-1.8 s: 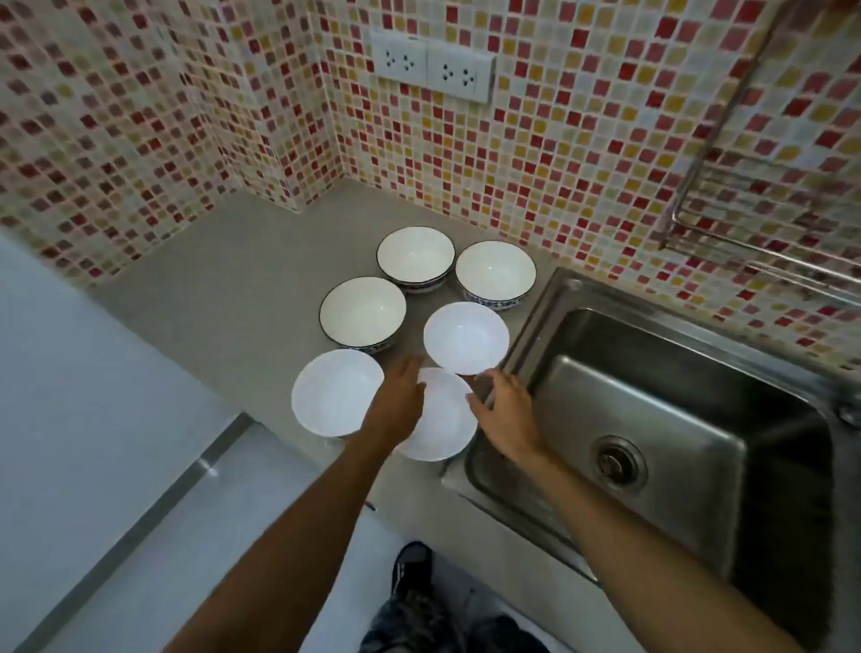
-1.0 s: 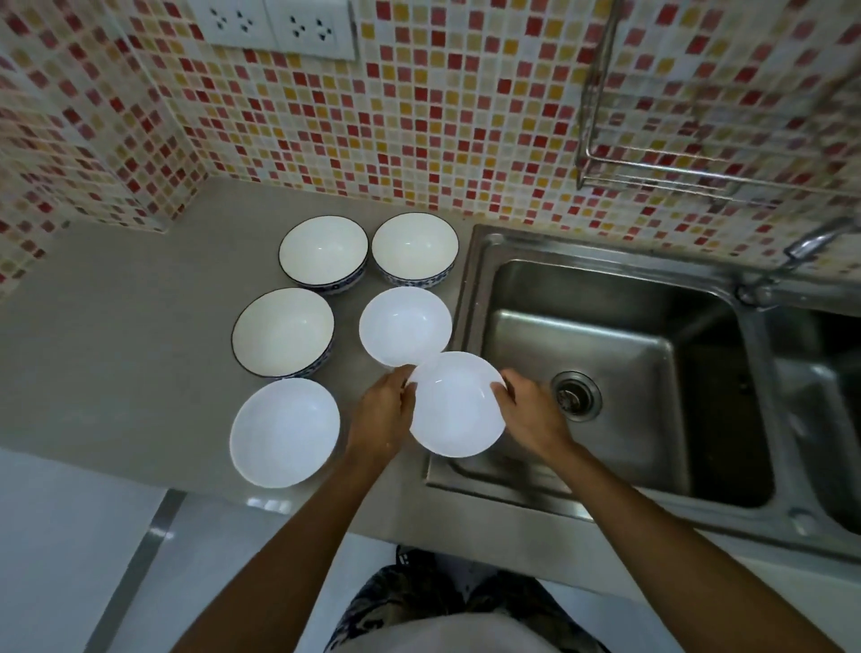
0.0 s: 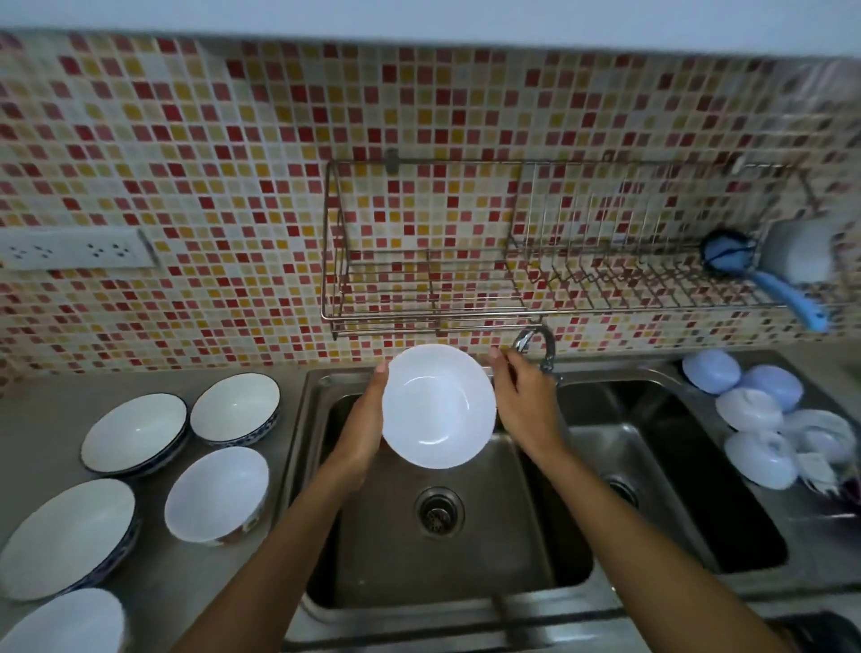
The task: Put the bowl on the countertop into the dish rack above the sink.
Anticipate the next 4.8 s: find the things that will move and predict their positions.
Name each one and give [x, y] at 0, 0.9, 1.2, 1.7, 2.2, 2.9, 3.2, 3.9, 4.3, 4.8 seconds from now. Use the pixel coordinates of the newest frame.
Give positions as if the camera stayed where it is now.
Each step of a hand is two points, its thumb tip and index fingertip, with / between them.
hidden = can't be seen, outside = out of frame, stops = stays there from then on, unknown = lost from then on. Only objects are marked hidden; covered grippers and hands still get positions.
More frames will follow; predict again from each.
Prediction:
white floral bowl: [437, 405] [458, 283] [462, 279] [460, 284] [470, 278] stops
white floral bowl: [217, 495] [217, 495] [217, 495] [217, 495] [217, 495] [217, 495] [217, 495] [228, 491] [275, 466] [342, 373]
left hand: [388, 364]/[415, 363] [488, 301]/[479, 242] [490, 309]/[487, 249] [479, 285]/[471, 257] [481, 284]/[471, 262] [448, 349]/[432, 305] [299, 437]/[261, 407] [195, 531]/[176, 510] [241, 471]/[240, 471] [280, 369]/[308, 354]
right hand: [493, 353]/[483, 359] [522, 305]/[524, 297] [520, 310]/[525, 296] [518, 309]/[524, 296] [522, 306]/[523, 297] [480, 344]/[507, 304] [355, 461]/[371, 409] [269, 493]/[273, 477] [317, 478]/[316, 463] [381, 383]/[387, 364]

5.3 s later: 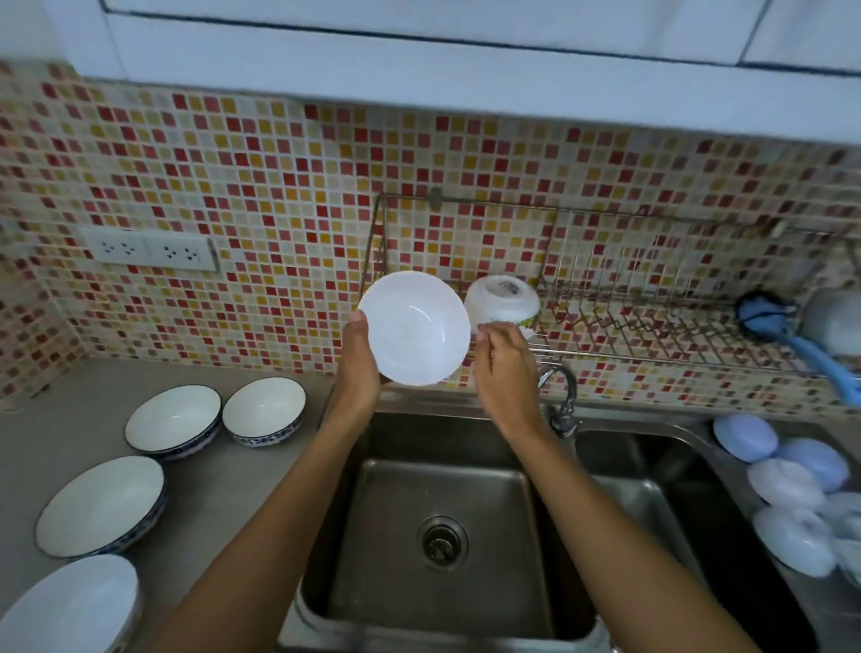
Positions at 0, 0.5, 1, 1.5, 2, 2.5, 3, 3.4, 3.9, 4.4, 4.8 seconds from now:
white floral bowl: [413, 327] [434, 283] [421, 303] [417, 307] [421, 304] stops
white floral bowl: [70, 609] [70, 609] [70, 609] [70, 609] [70, 609] [70, 609] [70, 609] [70, 609] [70, 609] [59, 624] [118, 601]
left hand: [364, 308]/[376, 308] [450, 276]/[411, 244] [448, 329]/[429, 276] [435, 329]/[428, 290] [445, 330]/[422, 305] [443, 328]/[427, 295] [442, 339]/[426, 304] [433, 360]/[415, 317] [255, 491]/[226, 447] [15, 627]/outside [59, 628]/[69, 616]
right hand: [481, 334]/[479, 325] [497, 357]/[502, 332] [491, 351]/[494, 341] [493, 355]/[498, 338] [493, 359]/[502, 337] [496, 351]/[504, 335] [492, 362]/[505, 336] [489, 381]/[508, 338] [305, 528]/[322, 461] [89, 612]/[147, 571] [186, 571]/[187, 571]

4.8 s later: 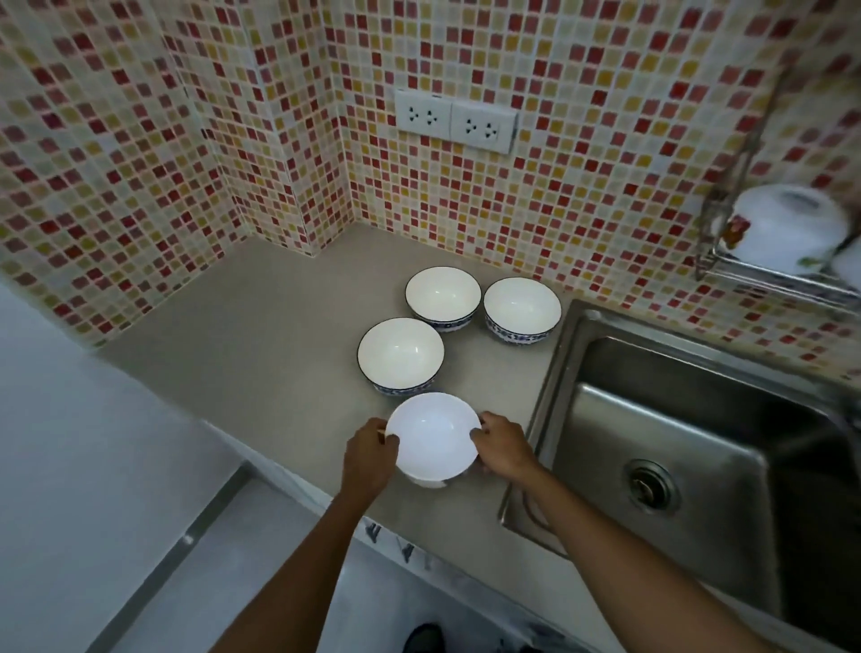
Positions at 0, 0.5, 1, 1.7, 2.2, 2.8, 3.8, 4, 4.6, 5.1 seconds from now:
white floral bowl: [433, 438] [692, 358] outside outside outside outside outside stops
left hand: [390, 439]/[390, 432] [629, 307]/[629, 313] outside/[841, 190] outside outside outside [859, 281]/[831, 229] [774, 332]/[754, 279] [388, 340]/[368, 321] [378, 367]/[377, 360]
right hand: [477, 434]/[470, 433] [721, 370]/[703, 361] outside outside outside outside outside outside [452, 356]/[473, 342] [444, 377]/[444, 366]

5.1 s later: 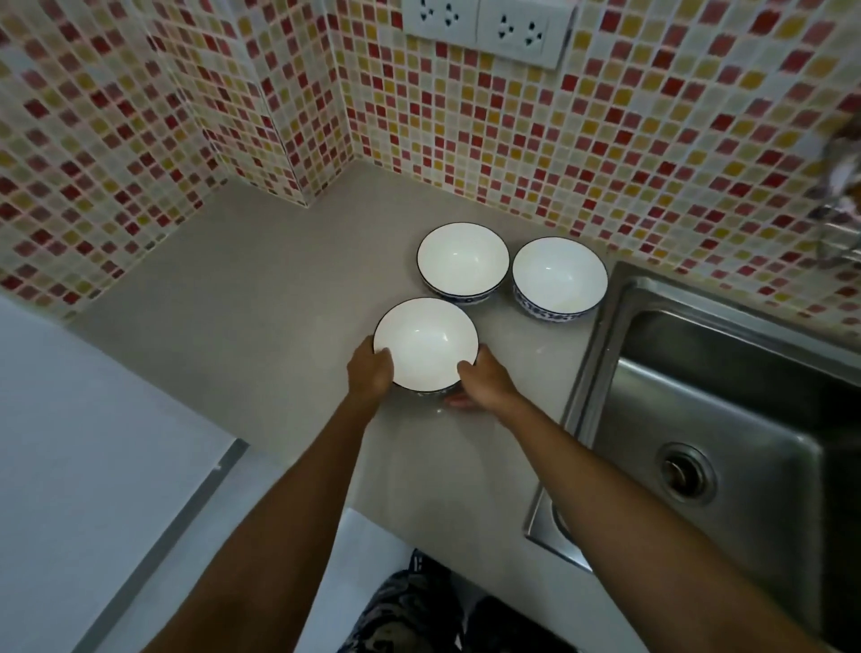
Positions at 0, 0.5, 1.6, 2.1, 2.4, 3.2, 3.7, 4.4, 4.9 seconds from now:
blue-patterned bowl with dark rim: [425, 346] [614, 375] outside outside outside outside outside outside outside
left hand: [384, 352]/[383, 341] [590, 341]/[571, 335] outside outside outside outside outside [748, 350]/[706, 278] [538, 280]/[515, 283]
right hand: [463, 367]/[462, 350] [661, 411]/[659, 383] outside outside outside outside outside outside [586, 302]/[624, 291]

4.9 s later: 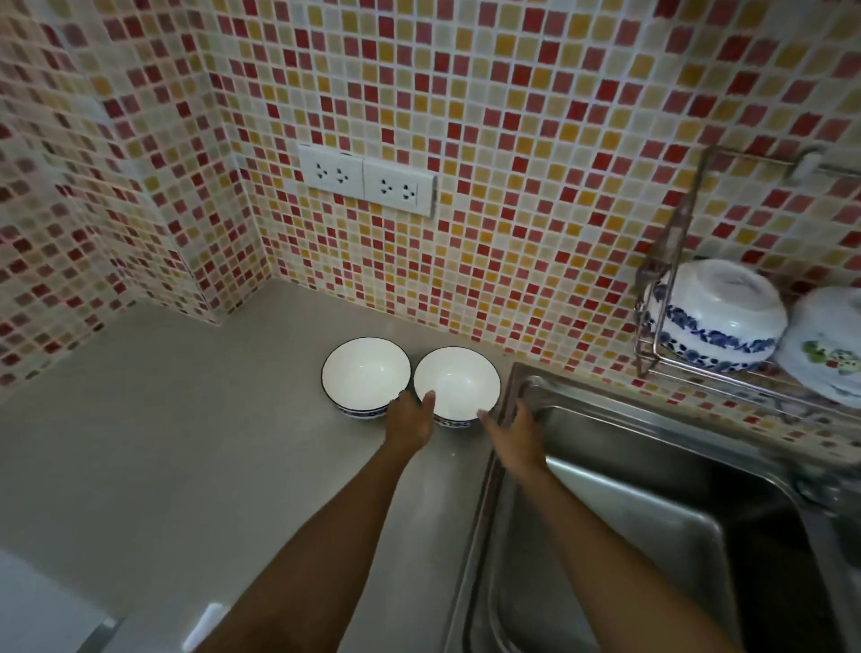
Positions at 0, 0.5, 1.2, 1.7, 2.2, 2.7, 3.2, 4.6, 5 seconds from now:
blue-patterned bowl with dark rim: [456, 385] [464, 399] [630, 488] [811, 430] outside outside outside [840, 346] [840, 346]
left hand: [432, 392]/[415, 394] [442, 411]/[421, 401] [601, 438]/[626, 455] [808, 381]/[804, 383] outside outside outside outside [763, 446]/[754, 385]
right hand: [475, 411]/[512, 396] [485, 429]/[498, 407] [678, 523]/[687, 495] outside outside outside outside outside [855, 481]/outside

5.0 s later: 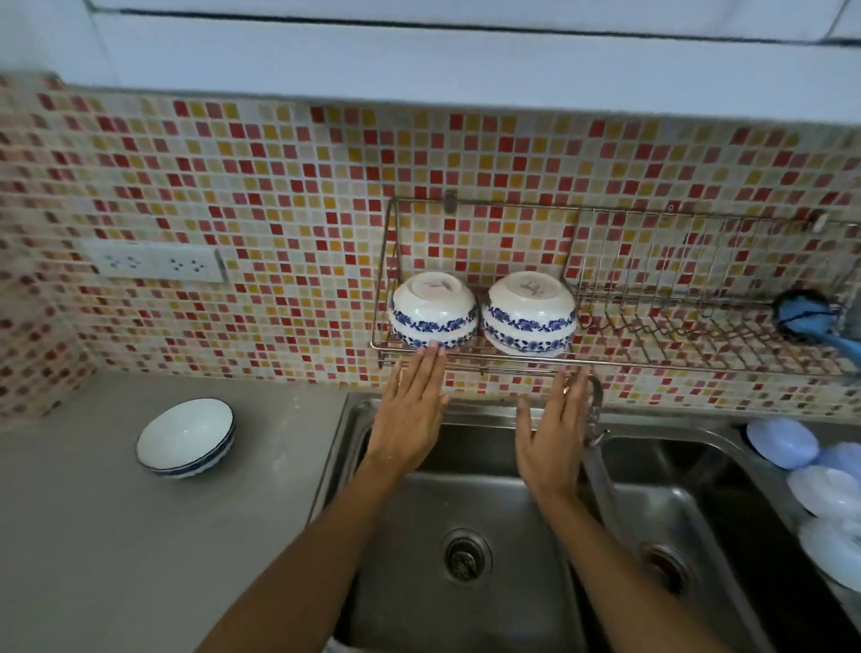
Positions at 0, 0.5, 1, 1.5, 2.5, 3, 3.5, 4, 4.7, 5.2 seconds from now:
blue-patterned bowl with dark rim: [186, 438] [186, 438] [186, 435] [205, 451] [397, 412] [436, 331] [463, 256] [458, 271] [438, 296] [436, 299]
left hand: [445, 391]/[436, 351] [165, 437]/[139, 413] [140, 441]/[123, 428] [154, 468]/[159, 452] [328, 368]/[363, 379] [383, 288]/[401, 295] [488, 256]/[445, 213] [471, 324]/[469, 253] [455, 346]/[458, 283] [457, 323]/[439, 274]
right hand: [519, 400]/[567, 366] [266, 459]/[299, 408] [197, 440]/[237, 422] [222, 467]/[238, 443] [466, 394]/[453, 397] [535, 348]/[590, 324] [538, 352]/[587, 331] [540, 350]/[587, 330] [539, 352]/[583, 331] [534, 344]/[567, 306]

